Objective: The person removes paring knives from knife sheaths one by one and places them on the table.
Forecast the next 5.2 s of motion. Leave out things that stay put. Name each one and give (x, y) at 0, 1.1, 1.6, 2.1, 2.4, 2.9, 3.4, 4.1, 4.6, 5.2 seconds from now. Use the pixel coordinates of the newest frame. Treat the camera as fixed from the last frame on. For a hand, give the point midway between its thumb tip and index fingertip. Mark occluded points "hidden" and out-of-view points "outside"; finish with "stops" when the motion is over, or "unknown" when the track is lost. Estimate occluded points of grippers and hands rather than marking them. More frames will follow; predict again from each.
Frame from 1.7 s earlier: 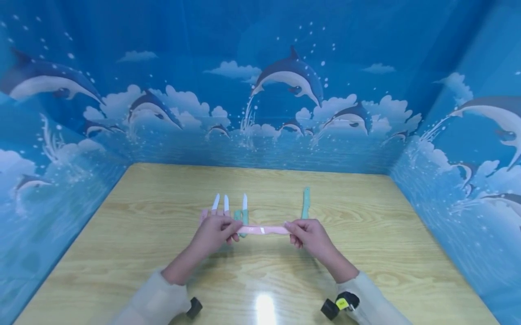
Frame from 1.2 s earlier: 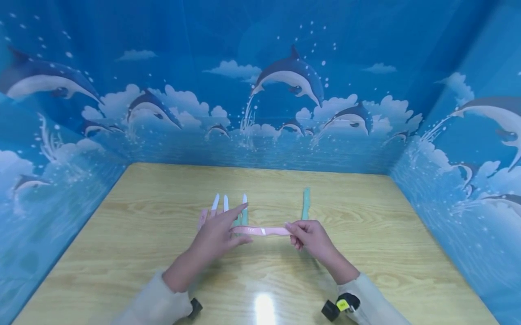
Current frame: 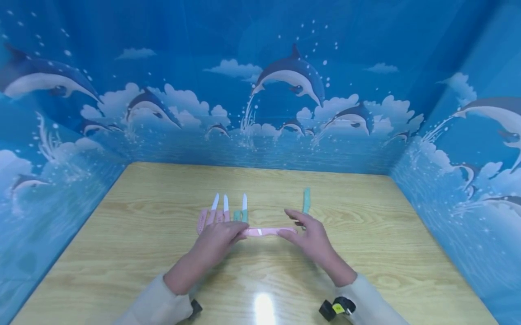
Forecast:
right hand: (280, 222) (274, 232) (277, 232) (278, 234) (279, 234) (281, 233) (279, 232) (281, 231) (283, 228) (285, 227)

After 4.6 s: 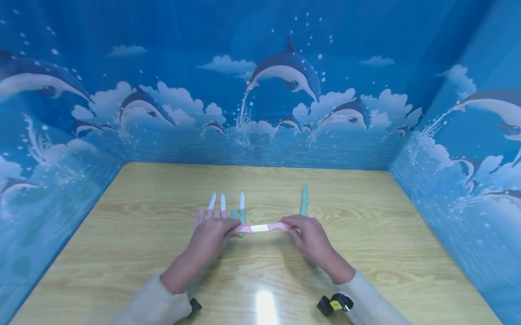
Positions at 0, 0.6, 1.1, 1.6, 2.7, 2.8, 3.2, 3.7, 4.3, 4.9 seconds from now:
pink-handled paring knife: (272, 227) (274, 225) (280, 222) (280, 221) (278, 217) (279, 217) (280, 217) (283, 218) (279, 219) (269, 211)
pink knife sheath: (243, 228) (239, 227) (231, 222) (231, 221) (233, 227) (233, 227) (234, 228) (236, 228) (239, 226) (242, 220)
left hand: (239, 232) (236, 228) (227, 225) (232, 230) (234, 228) (234, 229) (235, 226) (236, 227) (236, 224) (240, 217)
right hand: (280, 227) (282, 226) (289, 224) (288, 224) (286, 222) (286, 221) (282, 224) (281, 227) (278, 227) (268, 219)

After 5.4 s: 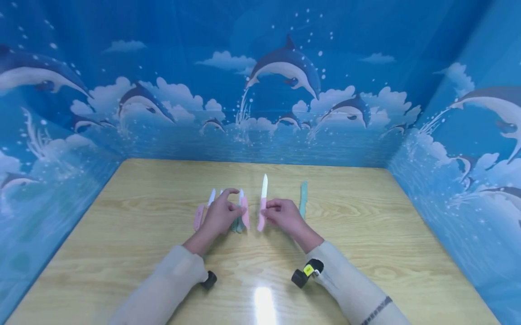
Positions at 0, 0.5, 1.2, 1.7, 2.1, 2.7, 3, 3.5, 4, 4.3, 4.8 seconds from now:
pink-handled paring knife: (263, 203) (258, 205) (257, 210) (260, 207) (268, 207) (265, 215) (264, 213) stops
pink knife sheath: (245, 212) (250, 211) (252, 215) (254, 218) (258, 219) (256, 221) (256, 220) (258, 218) stops
left hand: (241, 200) (248, 200) (252, 204) (252, 211) (251, 213) (248, 218) (248, 217) (252, 211) (260, 202) (271, 192) (278, 189)
right hand: (261, 210) (259, 211) (256, 206) (261, 215) (261, 218) (262, 216) (264, 217) (262, 203) (294, 199) (304, 205) (303, 209)

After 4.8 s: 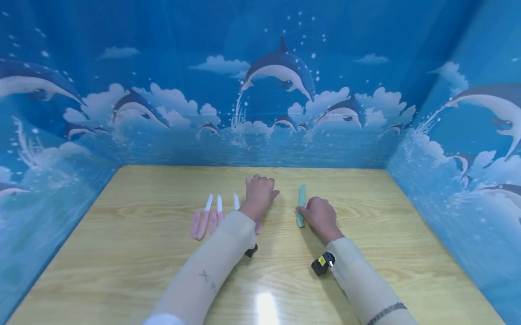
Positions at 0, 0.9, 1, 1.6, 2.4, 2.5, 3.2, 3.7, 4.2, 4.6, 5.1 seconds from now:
green-handled paring knife: (301, 207) (302, 207) (303, 207) (300, 206) (301, 201) (300, 201) (282, 210) (272, 219) (272, 230) stops
green knife sheath: (302, 193) (304, 192) (303, 193) (301, 191) (304, 183) (302, 183) (282, 188) (261, 198) (253, 228) (250, 232) (248, 232)
left hand: (275, 192) (300, 199) (301, 199) (299, 202) (303, 194) (301, 193) (281, 203) (262, 209) (252, 229) (249, 234) (246, 234)
right hand: (301, 212) (302, 214) (301, 215) (298, 217) (299, 212) (297, 211) (280, 225) (275, 233) (279, 232) stops

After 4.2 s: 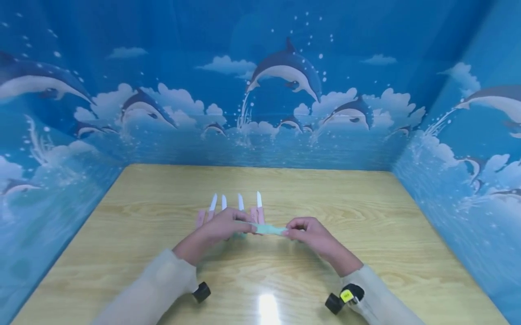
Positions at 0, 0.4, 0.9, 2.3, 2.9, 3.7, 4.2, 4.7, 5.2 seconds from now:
green knife sheath: (258, 228) (255, 233) (253, 233) (249, 237) (250, 234) stops
left hand: (256, 230) (253, 235) (250, 235) (248, 236) (253, 229) (250, 236) (251, 235) (252, 238) (252, 239)

